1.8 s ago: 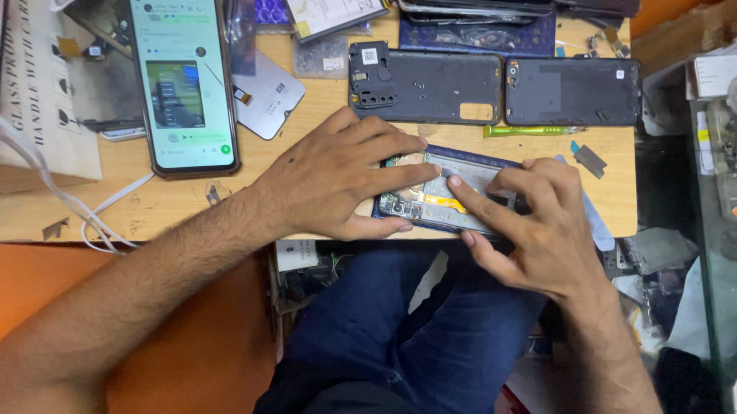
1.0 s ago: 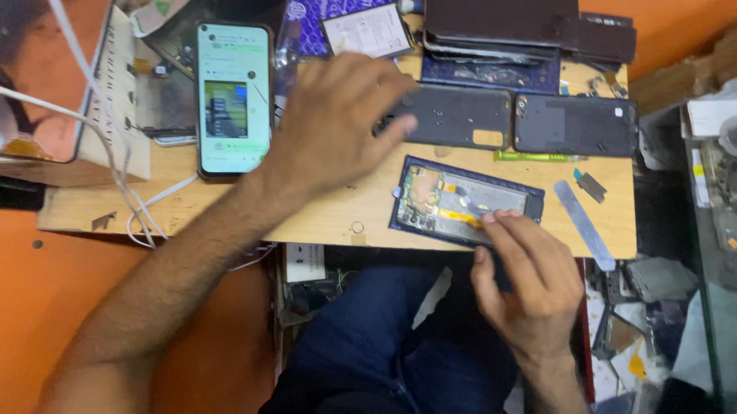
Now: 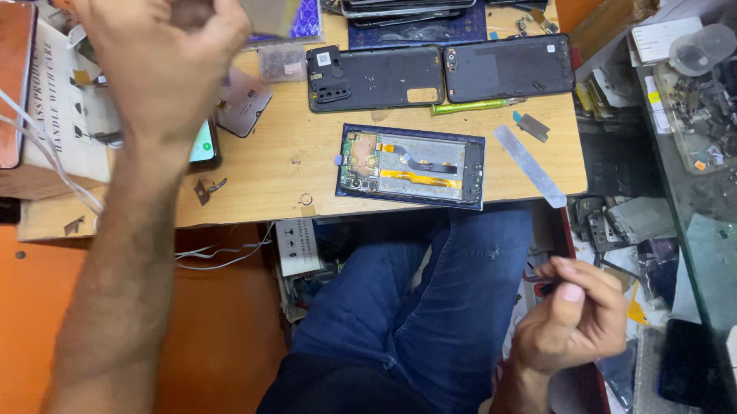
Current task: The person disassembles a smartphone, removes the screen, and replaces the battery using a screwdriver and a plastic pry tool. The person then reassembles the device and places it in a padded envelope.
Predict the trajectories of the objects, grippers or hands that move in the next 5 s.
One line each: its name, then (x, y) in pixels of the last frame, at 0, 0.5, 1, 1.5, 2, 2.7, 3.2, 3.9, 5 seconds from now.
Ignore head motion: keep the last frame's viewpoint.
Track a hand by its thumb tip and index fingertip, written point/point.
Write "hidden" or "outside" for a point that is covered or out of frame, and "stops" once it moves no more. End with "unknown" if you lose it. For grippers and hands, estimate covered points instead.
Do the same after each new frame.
silver-white phone battery: (263, 16) (502, 227) (468, 158) (428, 142) (400, 136) (390, 138) (398, 143) (407, 147) (411, 157)
left hand: (234, 5)/outside (452, 230)/(442, 226) (343, 172)/(331, 131) (344, 178)/(337, 129) (348, 176)/(339, 129) (347, 174)/(339, 127) (344, 174)/(333, 111) (356, 185)/(354, 117) (324, 86)/(312, 33)
right hand: (575, 279)/(570, 262) (545, 255)/(509, 197) (460, 199)/(476, 148) (436, 187)/(419, 146) (407, 182)/(389, 142) (395, 171)/(369, 137) (389, 186)/(374, 140) (390, 190)/(381, 142) (442, 177)/(438, 156)

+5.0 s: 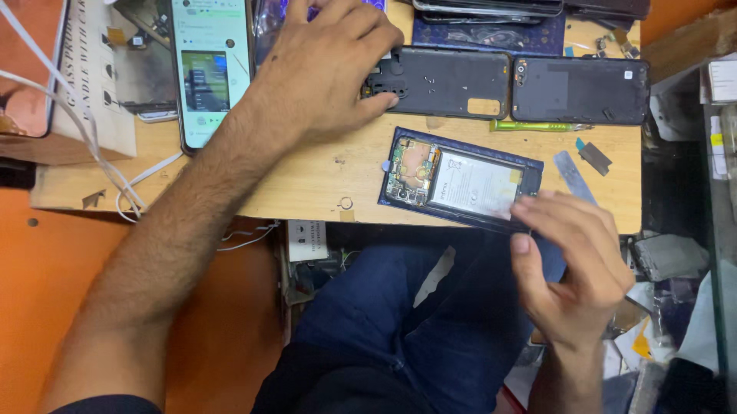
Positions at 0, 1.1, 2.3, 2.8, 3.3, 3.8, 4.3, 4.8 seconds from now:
small black motherboard cover: (386, 76) (442, 151) (407, 165) (409, 166) (409, 168) (403, 165) (401, 166) (388, 175)
left hand: (389, 100)/(388, 41) (407, 194)/(430, 175) (379, 197)/(380, 165) (380, 194)/(378, 160) (382, 190)/(378, 154) (384, 189)/(380, 122) (383, 193)/(383, 126) (371, 191)/(374, 133)
right hand: (518, 230)/(522, 210) (454, 154)/(451, 112) (397, 148)/(390, 116) (398, 176)/(383, 121) (399, 182)/(390, 120) (397, 191)/(398, 141) (397, 191)/(398, 149) (396, 201)/(399, 157)

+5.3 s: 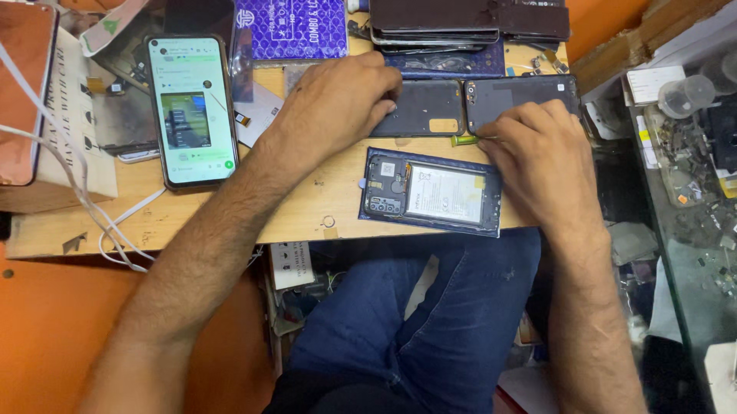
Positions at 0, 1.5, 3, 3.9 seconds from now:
yellow-green screwdriver: (484, 138) (562, 116) (631, 134) (632, 151)
left hand: (396, 107)/(391, 93) (418, 109)/(395, 97) (447, 132)/(437, 125) (386, 146)/(370, 137)
right hand: (481, 144)/(486, 132) (558, 94)/(587, 72) (600, 125)/(715, 139) (597, 150)/(712, 156)

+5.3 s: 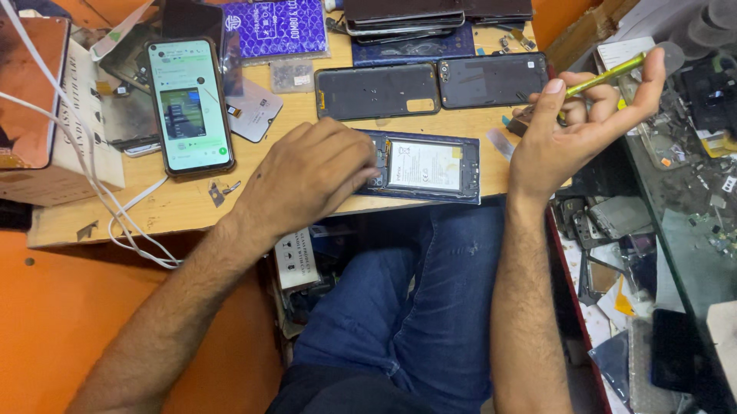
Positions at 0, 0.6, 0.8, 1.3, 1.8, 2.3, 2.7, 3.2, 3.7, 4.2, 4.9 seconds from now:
yellow-green screwdriver: (585, 85) (566, 77) (550, 76) (553, 79) (562, 73) (560, 74) (567, 79) (555, 75) (472, 62) (369, 89) (374, 101)
left hand: (375, 177)/(363, 162) (337, 191)/(333, 183) (352, 162)/(348, 156) (335, 144)/(328, 142) (341, 156)/(331, 148) (342, 120)/(332, 112) (346, 86)/(334, 71) (338, 105)/(323, 101) (331, 135)/(315, 125) (324, 130)/(301, 119) (325, 130)/(308, 120)
right hand: (553, 102)/(648, 79) (528, 85)/(610, 58) (517, 83)/(592, 55) (522, 84)/(601, 54) (532, 89)/(620, 63) (532, 84)/(621, 60) (538, 87)/(638, 57) (525, 98)/(621, 70) (445, 70)/(555, 55) (344, 95)/(424, 58) (351, 102)/(424, 75)

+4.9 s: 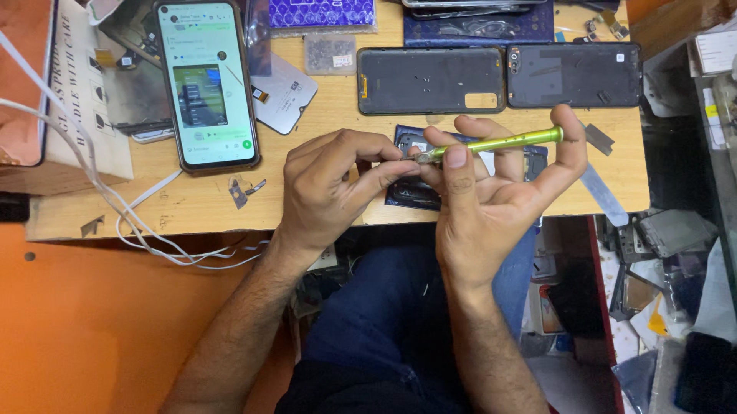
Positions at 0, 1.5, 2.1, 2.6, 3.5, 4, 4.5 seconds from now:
yellow-green screwdriver: (487, 145) (477, 152) (453, 188) (460, 199) (604, 276) (580, 263) (553, 220)
left hand: (411, 168)/(391, 155) (385, 185)/(393, 172) (383, 186)/(389, 180) (376, 229)/(387, 204) (405, 116)/(402, 101) unknown
right hand: (462, 148)/(560, 115) (448, 175)/(524, 120) (424, 184)/(463, 153) (434, 197)/(474, 164) (609, 275)/(678, 270) (586, 263)/(641, 257) (515, 240)/(578, 193)

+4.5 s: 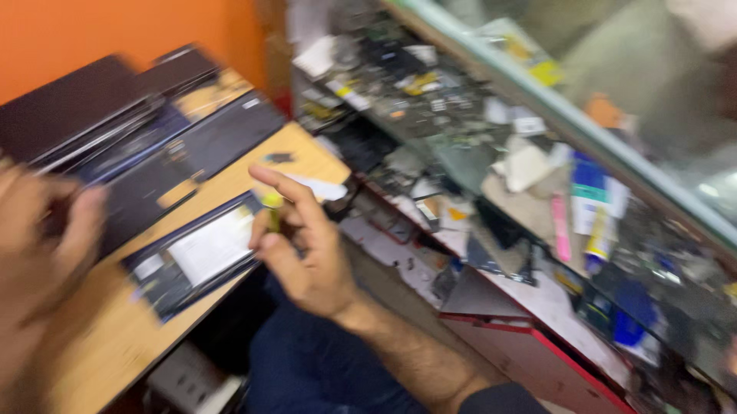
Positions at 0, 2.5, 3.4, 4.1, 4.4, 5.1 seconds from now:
yellow-green screwdriver: (273, 213) (248, 153) (167, 153) (168, 161) (220, 117) (259, 115)
right hand: (266, 242)/(268, 188) (264, 137)/(251, 127) (159, 176)/(179, 96) (160, 186)/(166, 109) (201, 141)/(245, 68) (245, 128)/(285, 75)

